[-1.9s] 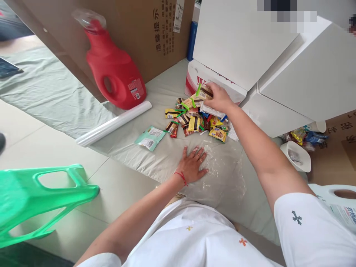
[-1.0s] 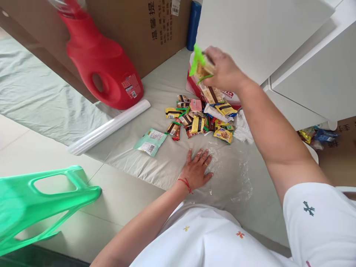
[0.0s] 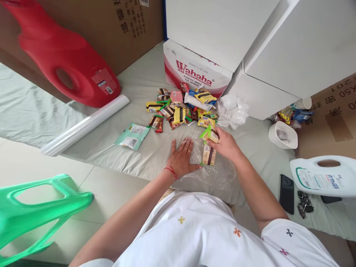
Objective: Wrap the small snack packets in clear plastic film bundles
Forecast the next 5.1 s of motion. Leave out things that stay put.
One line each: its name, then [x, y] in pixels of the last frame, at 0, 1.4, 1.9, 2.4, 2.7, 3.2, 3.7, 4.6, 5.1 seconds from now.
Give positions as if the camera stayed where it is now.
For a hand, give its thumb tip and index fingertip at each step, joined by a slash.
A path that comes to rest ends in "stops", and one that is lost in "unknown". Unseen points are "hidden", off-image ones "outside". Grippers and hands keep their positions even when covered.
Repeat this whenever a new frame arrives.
green-edged cracker packets: [210, 145] [204, 150] [218, 145] [202, 154] [201, 153] [204, 155] [204, 154] [207, 155] [207, 155]
right hand: [207, 140]/[209, 132] [204, 152]/[211, 141] [216, 150]/[219, 138] [206, 162]/[203, 148] [199, 159]/[201, 145] [211, 161]/[207, 148] [206, 162]/[205, 149] [210, 140]/[205, 133] [206, 139]/[206, 138]

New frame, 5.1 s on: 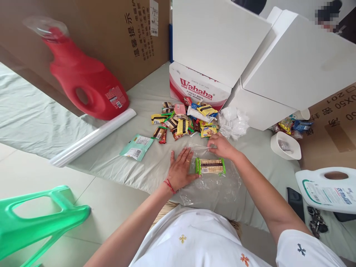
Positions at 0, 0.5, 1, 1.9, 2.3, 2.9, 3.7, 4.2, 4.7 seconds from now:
green-edged cracker packets: [211, 167] [211, 167] [210, 167] [212, 168] [212, 167] [209, 164] [208, 163] [216, 165] [217, 163]
clear plastic film sheet: [211, 179] [212, 181] [212, 185] [211, 187] [212, 185] [206, 174] [203, 165] [208, 166] [213, 165]
left hand: [199, 172]/[194, 153] [203, 169]/[198, 147] [205, 170]/[203, 160] [202, 175]/[199, 172] [202, 175]/[206, 168] [198, 172]/[206, 168] [177, 163]/[177, 168] [214, 167]/[219, 157] [212, 169]/[216, 158]
right hand: [209, 149]/[208, 149] [213, 158]/[211, 163] [214, 163]/[211, 161] [233, 182]/[225, 178] [225, 199]/[220, 199] [219, 154]/[216, 156] [217, 154]/[215, 156] [216, 155]/[213, 158] [226, 152]/[225, 148]

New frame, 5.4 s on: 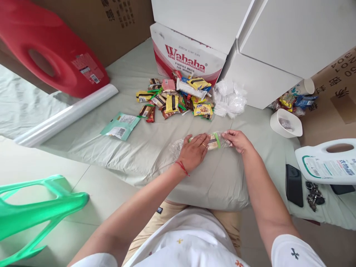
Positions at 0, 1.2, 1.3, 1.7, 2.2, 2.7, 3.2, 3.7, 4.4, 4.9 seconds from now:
green-edged cracker packets: [212, 142] [208, 141] [210, 139] [200, 141] [194, 142] [194, 144] [201, 144] [199, 142] [206, 136] [198, 142]
clear plastic film sheet: [210, 142] [205, 142] [208, 140] [199, 141] [190, 144] [194, 143] [201, 144] [199, 142] [206, 136] [198, 142]
left hand: [207, 147]/[211, 138] [210, 147]/[214, 138] [208, 147]/[214, 139] [202, 147]/[204, 128] [178, 153]/[175, 153] [190, 143]/[179, 145] [193, 145]/[195, 141] [181, 139]/[181, 137] [197, 148]/[194, 137] [198, 148]/[194, 136]
right hand: [221, 134]/[224, 137] [198, 163]/[199, 148] [198, 170]/[197, 157] [206, 143]/[200, 134] [198, 149]/[192, 137] [195, 151]/[189, 139] [195, 153]/[190, 141] [198, 150]/[193, 148] [192, 164]/[194, 141] [203, 154]/[197, 139]

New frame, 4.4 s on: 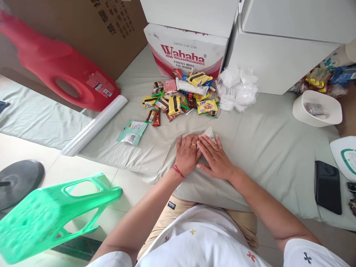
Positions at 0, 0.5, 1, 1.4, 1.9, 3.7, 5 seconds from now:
green-edged cracker packets: [206, 137] [203, 142] [197, 141] [184, 156] [192, 154] [328, 108] [328, 108]
clear plastic film sheet: [206, 137] [203, 142] [197, 141] [184, 156] [191, 154] [328, 108] [328, 108]
left hand: [202, 147]/[199, 136] [204, 147]/[200, 135] [197, 148]/[197, 128] [181, 150]/[195, 141] [169, 135]/[196, 139] [115, 145]/[117, 143] [211, 131]/[212, 131]
right hand: [197, 165]/[196, 141] [209, 153]/[201, 138] [202, 147]/[195, 137] [188, 155]/[184, 150] [195, 159]/[196, 151] [229, 150]/[227, 151] [251, 90]/[251, 98]

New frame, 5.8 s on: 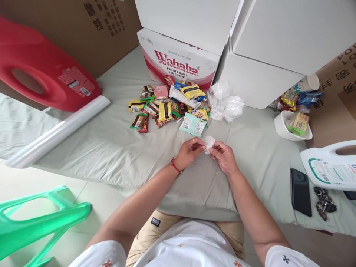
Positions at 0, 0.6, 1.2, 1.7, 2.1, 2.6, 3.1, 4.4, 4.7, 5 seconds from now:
clear plastic film sheet: [209, 144] [203, 142] [207, 151] [203, 144] [201, 149] [203, 153] [209, 151] [210, 158] [214, 156] [211, 155]
left hand: [207, 146]/[204, 147] [192, 131]/[186, 133] [196, 132]/[189, 133] [207, 142]/[204, 147] [199, 149]/[192, 150] [200, 162]/[196, 157] [194, 160]/[193, 156] [184, 149]/[179, 148] [186, 162]/[182, 155] [188, 171]/[193, 167]
right hand: [209, 148]/[210, 147] [220, 142]/[221, 142] [221, 142]/[221, 145] [204, 156]/[207, 157] [217, 147]/[214, 149] [218, 149]/[217, 153] [222, 153]/[224, 153] [187, 177]/[190, 175] [195, 168]/[196, 172] [196, 166]/[195, 171]

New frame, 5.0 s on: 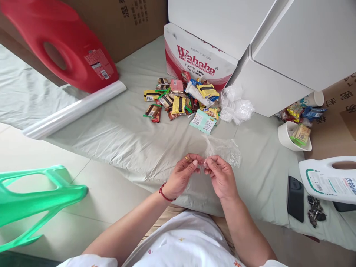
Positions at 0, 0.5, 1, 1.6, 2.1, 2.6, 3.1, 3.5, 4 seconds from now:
clear plastic film sheet: [221, 152] [204, 155] [205, 144] [208, 139] [205, 136] [201, 153] [195, 157] stops
left hand: [200, 163]/[203, 161] [181, 147]/[180, 149] [185, 114]/[181, 113] [199, 150]/[203, 149] [192, 145]/[196, 138] [174, 155]/[183, 151] [190, 143]/[195, 140] [191, 139]/[194, 129] [192, 141]/[194, 129]
right hand: [208, 160]/[205, 164] [228, 155]/[228, 161] [235, 134]/[238, 137] [220, 148]/[212, 156] [210, 146]/[214, 150] [231, 157]/[236, 164] [204, 170]/[203, 155] [213, 148]/[210, 142] [211, 125]/[212, 125]

